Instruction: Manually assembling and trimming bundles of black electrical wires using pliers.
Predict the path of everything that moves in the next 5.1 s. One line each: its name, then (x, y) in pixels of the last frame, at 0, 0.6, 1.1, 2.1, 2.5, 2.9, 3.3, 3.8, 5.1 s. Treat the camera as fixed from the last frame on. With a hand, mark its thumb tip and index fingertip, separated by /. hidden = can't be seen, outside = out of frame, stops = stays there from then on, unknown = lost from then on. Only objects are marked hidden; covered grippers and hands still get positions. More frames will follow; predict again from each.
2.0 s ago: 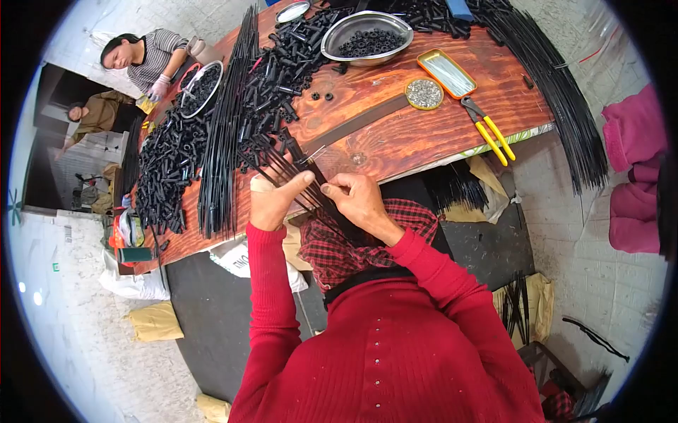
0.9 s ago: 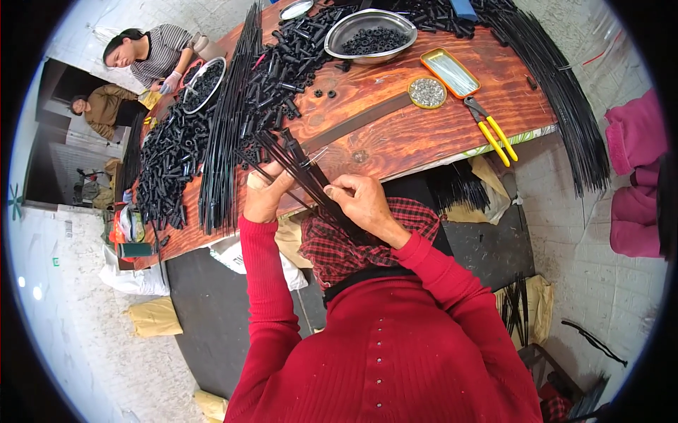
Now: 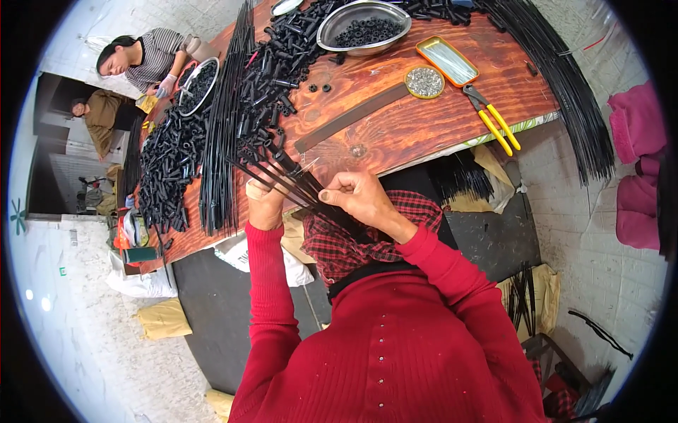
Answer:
left hand: (289, 181)/(289, 162) (293, 180)/(291, 156) (291, 182)/(291, 163) (264, 173)/(285, 155) (302, 178)/(297, 160) stops
right hand: (324, 195)/(330, 195) (327, 198)/(334, 202) (324, 194)/(326, 197) (327, 189)/(326, 189) (323, 193)/(322, 193) (320, 191)/(325, 187) (318, 186)/(325, 188) (318, 189)/(328, 191) (317, 190)/(320, 185)

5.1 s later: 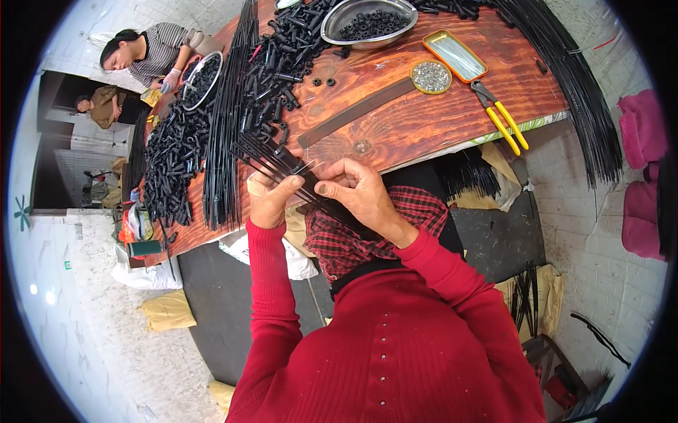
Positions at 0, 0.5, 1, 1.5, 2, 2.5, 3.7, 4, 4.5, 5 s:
bundle of black rods wired to a plastic hub: (308, 189) (314, 182) (313, 179) (313, 189) (319, 182) stops
left hand: (301, 179)/(294, 153) (308, 170)/(303, 145) (304, 168)/(306, 142) (311, 176)/(304, 145) (314, 171)/(307, 144) (314, 167)/(306, 141) (314, 168)/(306, 142) (320, 166)/(311, 142) (321, 165)/(311, 142) (313, 170)/(308, 143)
right hand: (320, 188)/(323, 183) (323, 180)/(330, 175) (322, 178)/(327, 170) (323, 182)/(329, 179) (329, 181)/(338, 174) (332, 180)/(326, 168) (329, 178)/(321, 162) (331, 175)/(324, 159) (330, 173)/(323, 160) (327, 180)/(335, 173)

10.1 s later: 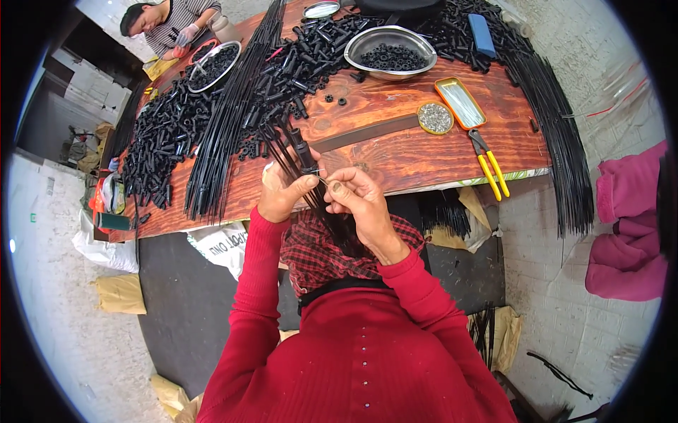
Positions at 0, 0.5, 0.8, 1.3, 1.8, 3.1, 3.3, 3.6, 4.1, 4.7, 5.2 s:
yellow-handled pliers: (486, 161) (486, 161) (486, 161) (486, 161) (484, 158) (381, 180) (383, 180) (382, 177) (379, 179) (378, 191) (368, 185)
left hand: (317, 180)/(314, 156) (318, 176)/(315, 154) (323, 178)/(318, 156) (327, 175)/(319, 153) (324, 175)/(320, 154) (341, 191)/(339, 175) (343, 190)/(344, 171) (344, 189)/(345, 171) (340, 191)/(342, 171) (335, 205)/(338, 184) (324, 204)/(329, 172)
right hand: (335, 182)/(332, 181) (330, 190)/(326, 186) (336, 183)/(340, 167) (335, 174)/(337, 167) (474, 164)/(483, 158) (426, 194)/(393, 174) (429, 190)/(391, 174) (429, 186)/(393, 170) (419, 184)/(410, 174) (394, 209)/(410, 181) (381, 206)/(396, 178)

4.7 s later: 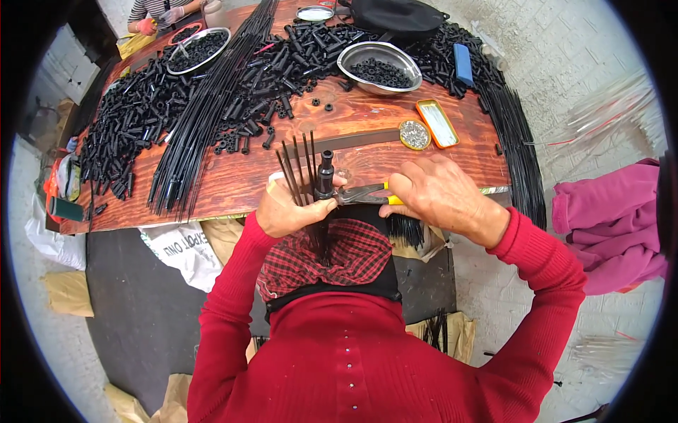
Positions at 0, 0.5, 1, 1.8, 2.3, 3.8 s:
yellow-handled pliers: (386, 194) (377, 188) (380, 209) (383, 194) (384, 213) (380, 217)
left hand: (333, 206)/(336, 185) (327, 204)/(331, 173) (331, 211)/(340, 173) (335, 201)/(338, 164) (335, 211)/(339, 174) (328, 219)/(337, 192)
right hand: (390, 212)/(407, 188) (377, 209)/(393, 184) (379, 226)/(400, 216) (400, 216)/(407, 175) (402, 227)/(408, 220) (394, 234)/(387, 243)

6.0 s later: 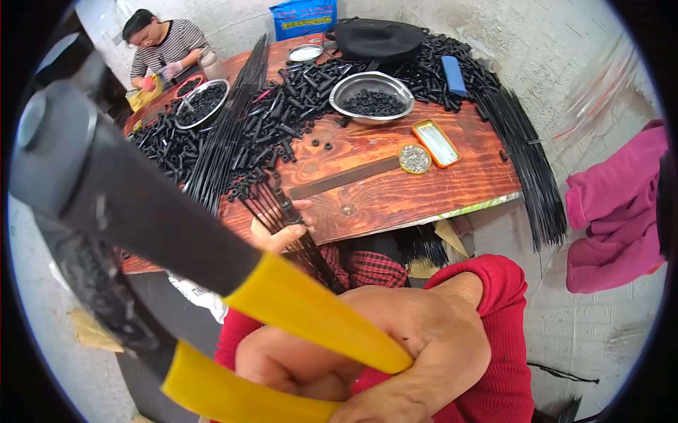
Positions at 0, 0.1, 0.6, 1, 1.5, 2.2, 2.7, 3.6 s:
bundle of black rods wired to a plastic hub: (292, 231) (268, 226) (291, 236) (297, 238) (297, 236) (303, 238) (303, 238) (301, 244)
yellow-handled pliers: (207, 312) (255, 274) (336, 188) (330, 192) (357, 201) (361, 232) (360, 232) (360, 256)
left hand: (303, 229)/(303, 204) (291, 225)/(302, 202) (302, 237)/(301, 201) (308, 241)/(304, 203) (311, 240)/(311, 199) (319, 243)/(322, 220) (318, 244)/(322, 222) (314, 257)/(323, 229)
right hand: outside (395, 416)/(312, 414) (321, 227)/(327, 214) (318, 231)/(323, 213) (353, 226)/(348, 227) (386, 238)/(362, 223) (394, 233)/(361, 217) (368, 258)/(377, 280)

